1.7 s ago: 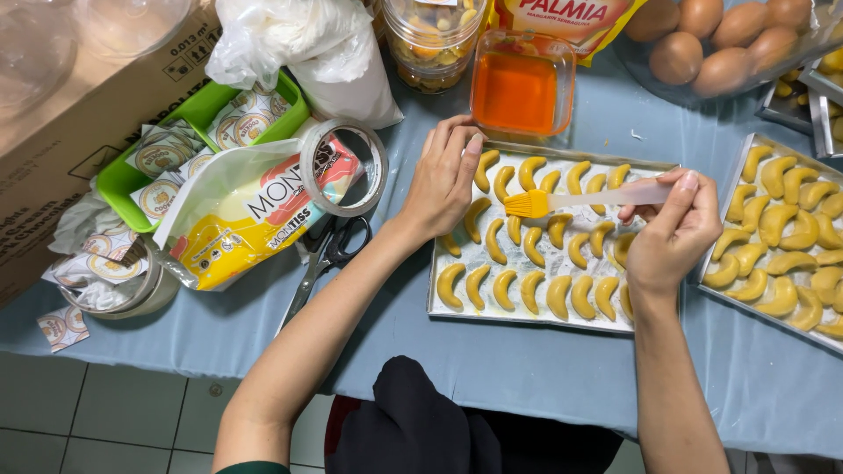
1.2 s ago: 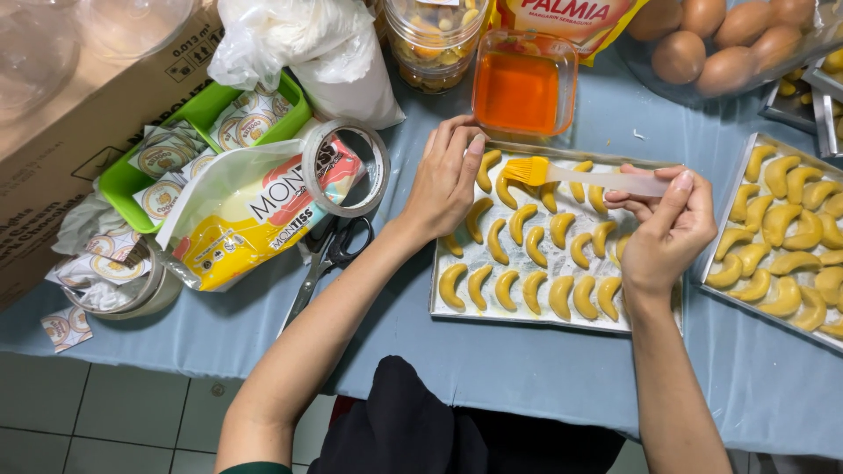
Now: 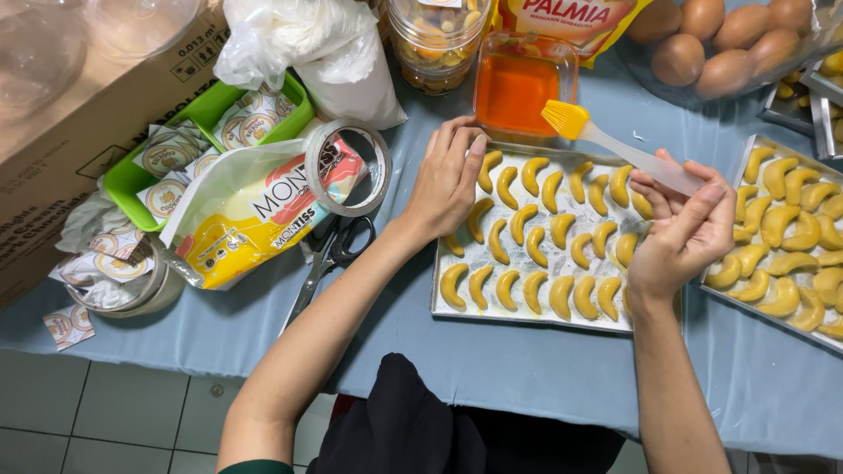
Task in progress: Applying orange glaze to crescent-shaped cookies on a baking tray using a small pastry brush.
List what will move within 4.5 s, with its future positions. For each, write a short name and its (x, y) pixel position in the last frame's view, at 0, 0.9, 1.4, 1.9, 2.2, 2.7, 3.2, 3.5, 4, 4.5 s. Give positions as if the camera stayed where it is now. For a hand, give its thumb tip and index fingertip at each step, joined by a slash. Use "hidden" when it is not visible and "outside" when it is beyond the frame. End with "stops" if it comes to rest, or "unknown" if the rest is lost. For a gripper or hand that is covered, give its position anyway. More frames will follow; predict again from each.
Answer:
yellow pastry brush with translucent handle: (620, 150) (615, 150) (588, 168) (557, 187) (558, 184) (563, 183) (575, 189) (611, 145) (591, 145) (606, 150)
left hand: (477, 144)/(487, 144) (461, 137)/(479, 130) (441, 129)/(470, 122) (447, 130)/(473, 126) (449, 132)/(473, 125) (450, 133)/(474, 125) (448, 132)/(475, 127) (448, 132)/(476, 127) (450, 133)/(476, 126) (441, 130)/(470, 124)
right hand: (714, 187)/(682, 172) (703, 187)/(672, 171) (688, 177)/(653, 174) (642, 181)/(611, 183) (650, 180)/(617, 183) (651, 181)/(620, 183) (677, 188)/(640, 190) (700, 192)/(666, 178) (664, 186)/(640, 171) (693, 195)/(666, 181)

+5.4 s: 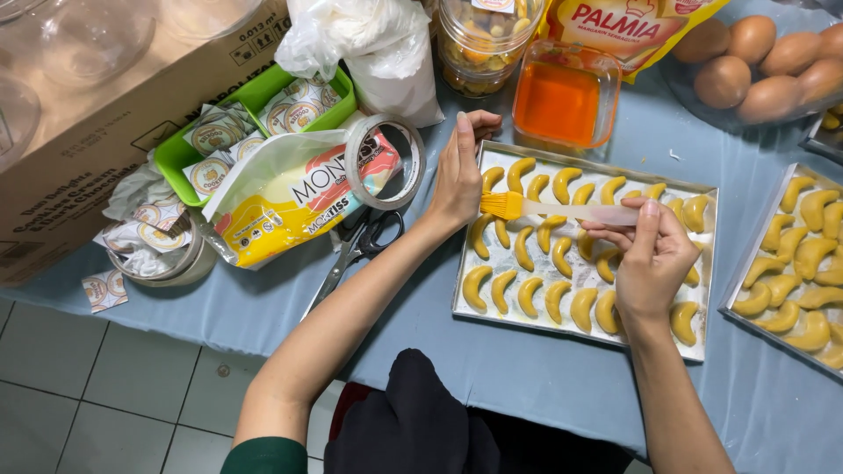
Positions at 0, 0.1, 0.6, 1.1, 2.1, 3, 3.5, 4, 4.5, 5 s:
yellow pastry brush with translucent handle: (562, 211) (562, 208) (571, 196) (565, 202) (630, 164) (579, 215) (560, 230) (551, 225) (551, 237) (563, 218)
left hand: (462, 123)/(499, 122) (462, 122)/(499, 123) (464, 124)/(500, 123) (466, 124)/(500, 125) (470, 125)/(501, 126) (427, 110)/(487, 113) stops
right hand: (653, 201)/(621, 208) (652, 202)/(620, 208) (659, 203)/(627, 201) (657, 204)/(626, 206) (698, 210)/(676, 192) (679, 199)/(648, 212) (646, 197)/(617, 209) (638, 198)/(610, 209) (637, 201)/(610, 214) (655, 199)/(627, 212)

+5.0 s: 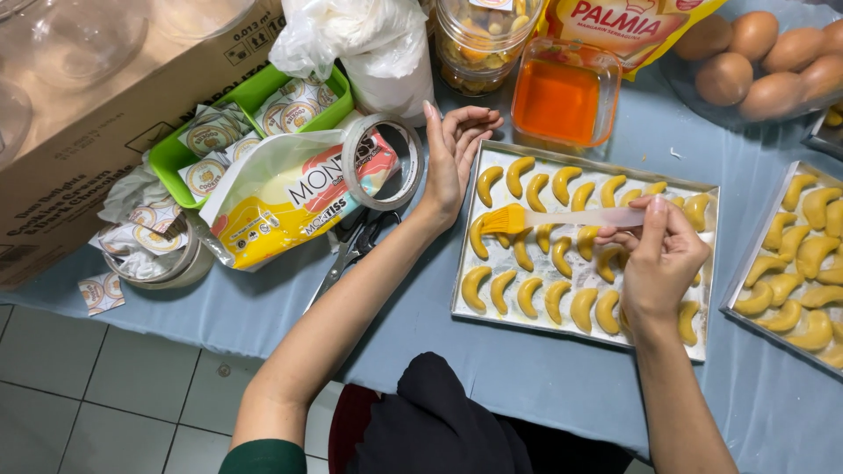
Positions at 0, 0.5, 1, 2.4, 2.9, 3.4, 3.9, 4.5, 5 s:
yellow pastry brush with translucent handle: (564, 219) (582, 226) (646, 160) (582, 228) (595, 206) (583, 226) (643, 160) (642, 158) (660, 179)
right hand: (657, 199)/(629, 212) (677, 194)/(648, 208) (742, 204)/(704, 187) (680, 196)/(653, 216) (700, 197)/(666, 209) (688, 197)/(657, 214) (731, 206)/(700, 196) (730, 206)/(698, 195) (761, 200)/(741, 201)

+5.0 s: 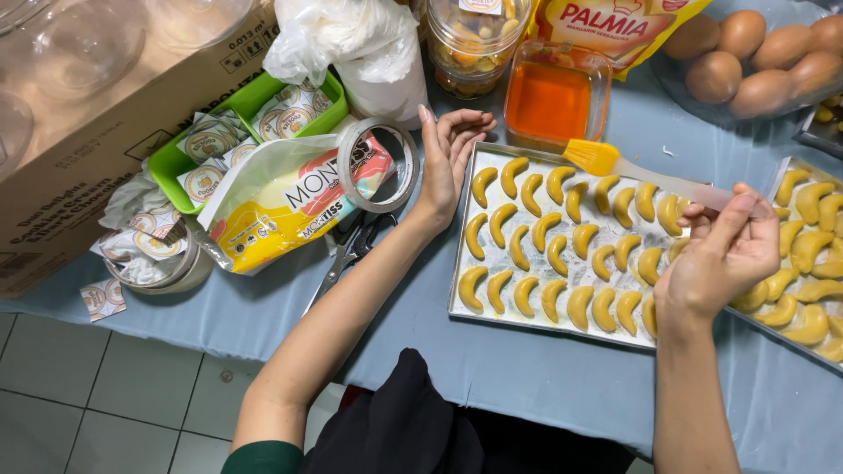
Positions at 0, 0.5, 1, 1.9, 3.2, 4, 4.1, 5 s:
yellow pastry brush with translucent handle: (651, 176) (594, 220) (585, 231) (587, 239) (617, 157) (665, 171) (662, 188) (630, 213)
right hand: (749, 195)/(730, 197) (686, 193)/(664, 200) (672, 193)/(653, 203) (674, 194)/(656, 205) (679, 201)/(655, 182) (766, 203)/(732, 188) (769, 205)/(733, 201) (736, 197)/(703, 203)

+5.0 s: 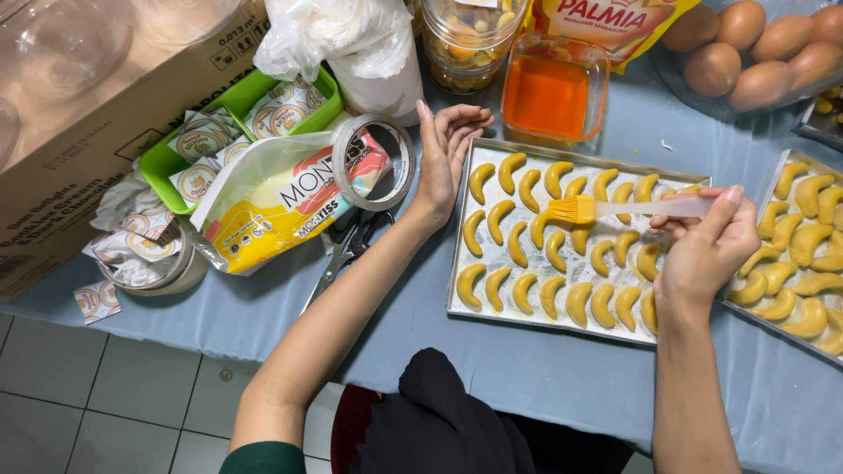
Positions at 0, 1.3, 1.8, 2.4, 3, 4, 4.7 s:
yellow pastry brush with translucent handle: (630, 208) (631, 151) (639, 157) (689, 170) (682, 196) (727, 191) (633, 151)
right hand: (737, 191)/(704, 197) (691, 194)/(671, 167) (709, 198)/(686, 177) (785, 203)/(756, 190) (778, 213)/(755, 204) (839, 222)/(808, 218) (692, 198)/(674, 170)

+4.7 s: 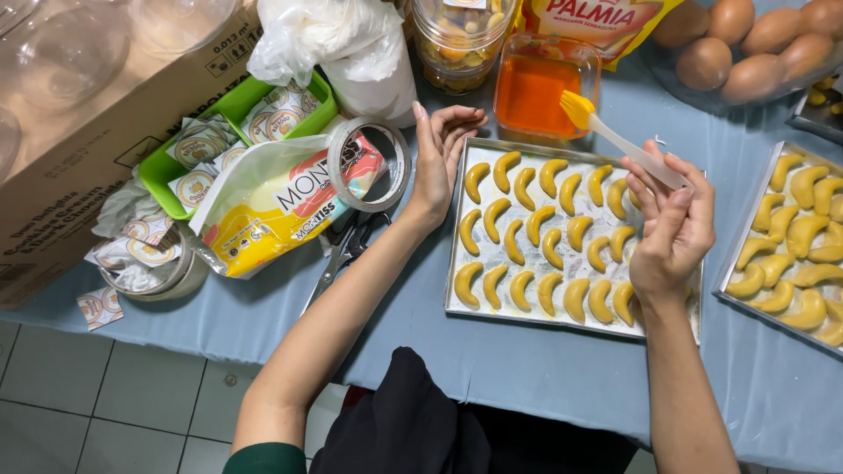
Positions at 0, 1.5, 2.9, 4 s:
yellow pastry brush with translucent handle: (623, 145) (703, 192) (704, 210) (631, 147)
right hand: (682, 190)/(664, 163) (817, 197)/(792, 197) (830, 195)/(793, 200) (696, 188)/(677, 167)

